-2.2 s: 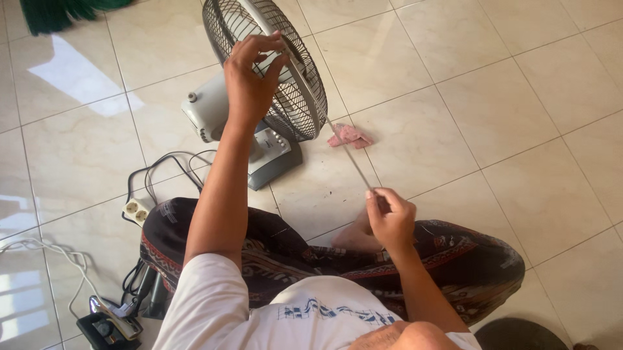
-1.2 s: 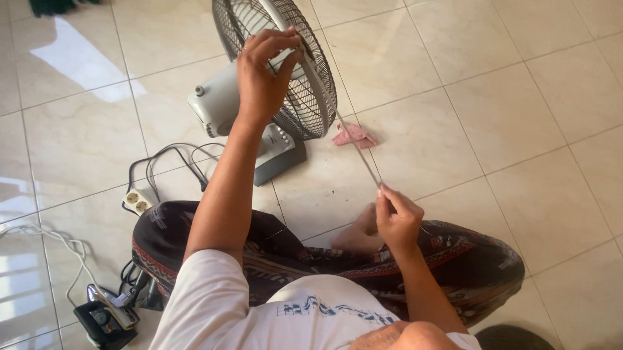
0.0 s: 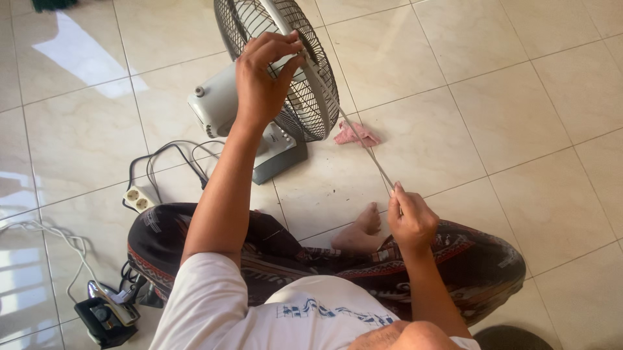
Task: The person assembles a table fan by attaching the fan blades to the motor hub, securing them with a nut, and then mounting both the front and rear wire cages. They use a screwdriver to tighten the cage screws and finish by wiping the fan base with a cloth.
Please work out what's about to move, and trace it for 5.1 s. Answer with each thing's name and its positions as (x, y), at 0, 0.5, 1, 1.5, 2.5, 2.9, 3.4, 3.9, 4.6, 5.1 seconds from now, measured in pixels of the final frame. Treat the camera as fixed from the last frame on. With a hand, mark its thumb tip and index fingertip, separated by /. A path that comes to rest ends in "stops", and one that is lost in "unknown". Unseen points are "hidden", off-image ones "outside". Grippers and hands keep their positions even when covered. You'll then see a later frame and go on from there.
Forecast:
long screwdriver with orange handle: (364, 144) (351, 148) (351, 149) (357, 143) (351, 154) (404, 122) (370, 142) (339, 161) stops
pink cloth: (357, 134) (357, 134) (357, 134) (357, 134) (357, 134) (357, 134) (357, 134) (353, 131) (371, 102) (333, 142)
left hand: (301, 57)/(299, 47) (299, 51)/(298, 41) (298, 54)/(296, 45) (299, 53)/(294, 45) (302, 55)/(298, 45) (258, 68)/(251, 57) (239, 76)/(226, 65) (235, 78)/(231, 77) (224, 89)/(224, 85) (350, 174)/(346, 125)
right hand: (393, 189)/(393, 184) (375, 196)/(369, 200) (377, 196)/(375, 201) (383, 189)/(386, 188) (376, 195)/(371, 208) (384, 162)/(382, 164) (345, 179)/(348, 181) (357, 154)/(365, 138) (369, 119)/(372, 129) (362, 161)/(362, 150)

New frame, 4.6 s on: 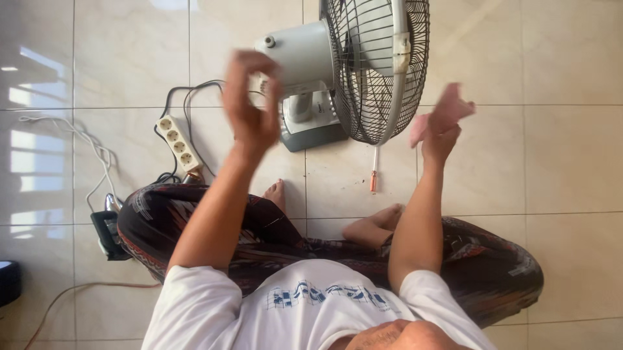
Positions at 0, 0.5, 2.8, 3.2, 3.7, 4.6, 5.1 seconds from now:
pink cloth: (443, 114) (377, 233) (325, 124) (327, 121) (325, 124) (339, 126) (325, 131)
left hand: (273, 71)/(276, 64) (385, 211)/(405, 159) (322, 71)/(299, 45) (294, 119)/(270, 93) (321, 110)/(316, 105) (319, 110)/(316, 105) (318, 108)/(314, 101)
right hand: (427, 119)/(425, 128) (404, 196)/(409, 184) (321, 128)/(332, 118) (332, 134)/(334, 121) (328, 140)/(332, 125) (343, 135)/(336, 132) (322, 149)/(325, 130)

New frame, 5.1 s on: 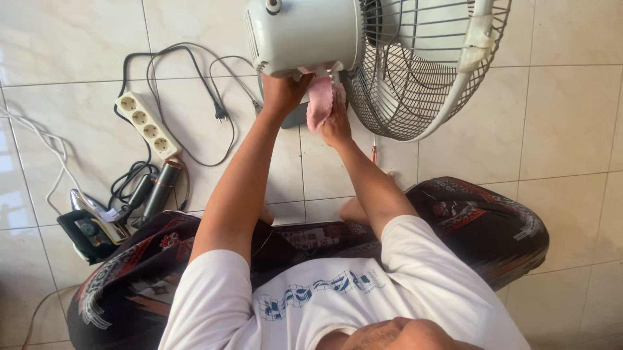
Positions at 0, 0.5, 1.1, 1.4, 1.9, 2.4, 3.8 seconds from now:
pink cloth: (321, 101) (320, 89) (310, 86) (314, 91) (319, 100) (324, 109) (305, 86)
left hand: (312, 71)/(306, 62) (313, 66)/(304, 57) (310, 71)/(302, 64) (309, 71)/(303, 70) (311, 73)/(303, 67) (310, 74)/(303, 68) (265, 83)/(265, 73)
right hand: (313, 112)/(316, 90) (313, 101)/(315, 81) (306, 79)/(307, 89) (305, 77)/(308, 82) (310, 81)/(311, 88) (312, 121)/(312, 110) (287, 90)/(300, 75)

